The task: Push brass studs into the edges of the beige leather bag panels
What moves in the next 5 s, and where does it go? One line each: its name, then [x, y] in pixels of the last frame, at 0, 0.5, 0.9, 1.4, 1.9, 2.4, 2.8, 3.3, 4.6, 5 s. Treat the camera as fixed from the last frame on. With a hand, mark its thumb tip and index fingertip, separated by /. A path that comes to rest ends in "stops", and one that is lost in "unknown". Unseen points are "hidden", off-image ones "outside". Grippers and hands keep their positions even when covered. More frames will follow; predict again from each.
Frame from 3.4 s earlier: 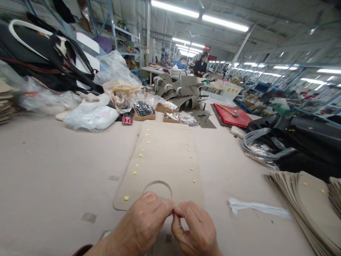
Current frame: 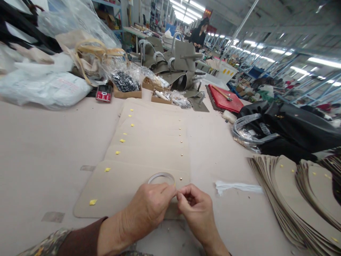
thin roll of yellow tape: [161, 185] [161, 181] [161, 181] [161, 181] [161, 179] [161, 187] [162, 184] [161, 177] [159, 173] [161, 178]
overlapping stack of beige leather panels: [144, 161] [144, 161] [144, 161] [144, 161] [144, 161] [144, 161] [144, 161] [144, 161] [142, 170] [142, 171]
left hand: [170, 196]/[171, 207] [171, 197]/[170, 200] [169, 199]/[170, 200] [169, 201]/[170, 201] [169, 194]/[178, 192] [171, 198]/[178, 185] [171, 192]/[172, 201] [171, 191]/[171, 196] [167, 182]/[174, 182] [172, 190]/[177, 176]
right hand: [178, 193]/[177, 200] [180, 178]/[180, 183] [182, 177]/[181, 177] [185, 182]/[178, 184] [182, 191]/[182, 198] [179, 198]/[173, 198] [182, 194]/[178, 198] [184, 173]/[184, 179] [185, 185]/[184, 193] [179, 188]/[172, 188]

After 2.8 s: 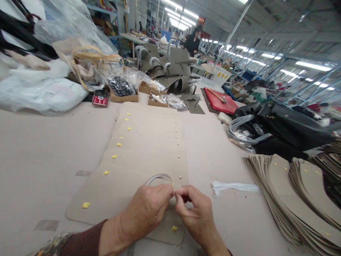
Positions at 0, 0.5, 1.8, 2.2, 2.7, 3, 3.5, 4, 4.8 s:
thin roll of yellow tape: [159, 186] [158, 179] [156, 175] [158, 180] [161, 178] [162, 171] stops
left hand: [168, 194]/[169, 203] [168, 193]/[168, 198] [164, 185]/[170, 184] [168, 191]/[173, 177] [170, 184]/[171, 194] [173, 183]/[173, 189] [171, 186]/[171, 189] [171, 186]/[171, 188] [169, 179]/[175, 165]
right hand: [179, 196]/[175, 200] [181, 175]/[182, 181] [182, 187]/[181, 195] [175, 190]/[169, 190] [179, 185]/[178, 190] [186, 168]/[186, 173] [182, 168]/[182, 169] [184, 171]/[182, 173] [180, 180]/[174, 174]

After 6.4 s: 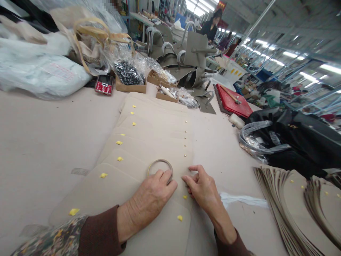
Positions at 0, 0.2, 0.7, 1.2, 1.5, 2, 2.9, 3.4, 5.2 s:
thin roll of yellow tape: [160, 171] [160, 171] [161, 171] [165, 179] [166, 178] [172, 171] [164, 166] [164, 159] hidden
overlapping stack of beige leather panels: [142, 175] [142, 175] [140, 177] [142, 175] [142, 175] [142, 175] [142, 175] [143, 172] [161, 172]
left hand: [169, 188]/[171, 189] [169, 187]/[170, 189] [167, 185]/[169, 189] [174, 191]/[182, 176] [173, 190]/[180, 185] [181, 182]/[181, 189] [172, 184]/[173, 185] [173, 173]/[176, 175] unknown
right hand: [186, 177]/[187, 173] [190, 182]/[187, 184] [186, 180]/[182, 181] [185, 192]/[178, 189] [184, 190]/[176, 193] [187, 171]/[187, 176] [188, 168]/[186, 172] [186, 173]/[184, 177] [197, 180]/[196, 186]

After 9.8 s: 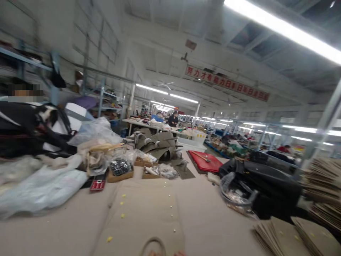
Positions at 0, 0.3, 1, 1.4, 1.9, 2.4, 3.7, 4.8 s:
thin roll of yellow tape: hidden hidden [154, 249] [146, 235] [144, 243] outside [159, 250] outside

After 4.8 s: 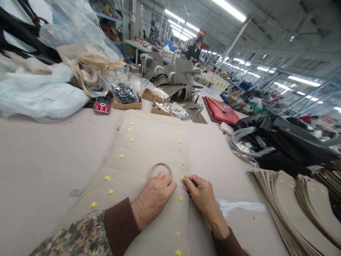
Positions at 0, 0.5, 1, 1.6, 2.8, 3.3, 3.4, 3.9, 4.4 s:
thin roll of yellow tape: [160, 174] [161, 173] [164, 178] [170, 177] [156, 172] [159, 171] [160, 172] [164, 173] [165, 167]
overlapping stack of beige leather panels: [143, 183] [144, 183] [143, 186] [143, 186] [143, 186] [142, 190] [145, 184] stops
left hand: [169, 188]/[170, 191] [167, 184]/[173, 188] [174, 190]/[181, 177] [178, 186]/[178, 193] [161, 184]/[165, 188] [163, 182]/[168, 186] [167, 181]/[173, 181] [171, 188]/[180, 175] [173, 182]/[176, 190]
right hand: [185, 180]/[183, 182] [185, 191]/[184, 198] [182, 188]/[175, 188] [185, 177]/[185, 182] [184, 185]/[182, 185] [180, 182]/[179, 189] [180, 185]/[179, 193] [180, 187]/[173, 189] [179, 175]/[178, 182]

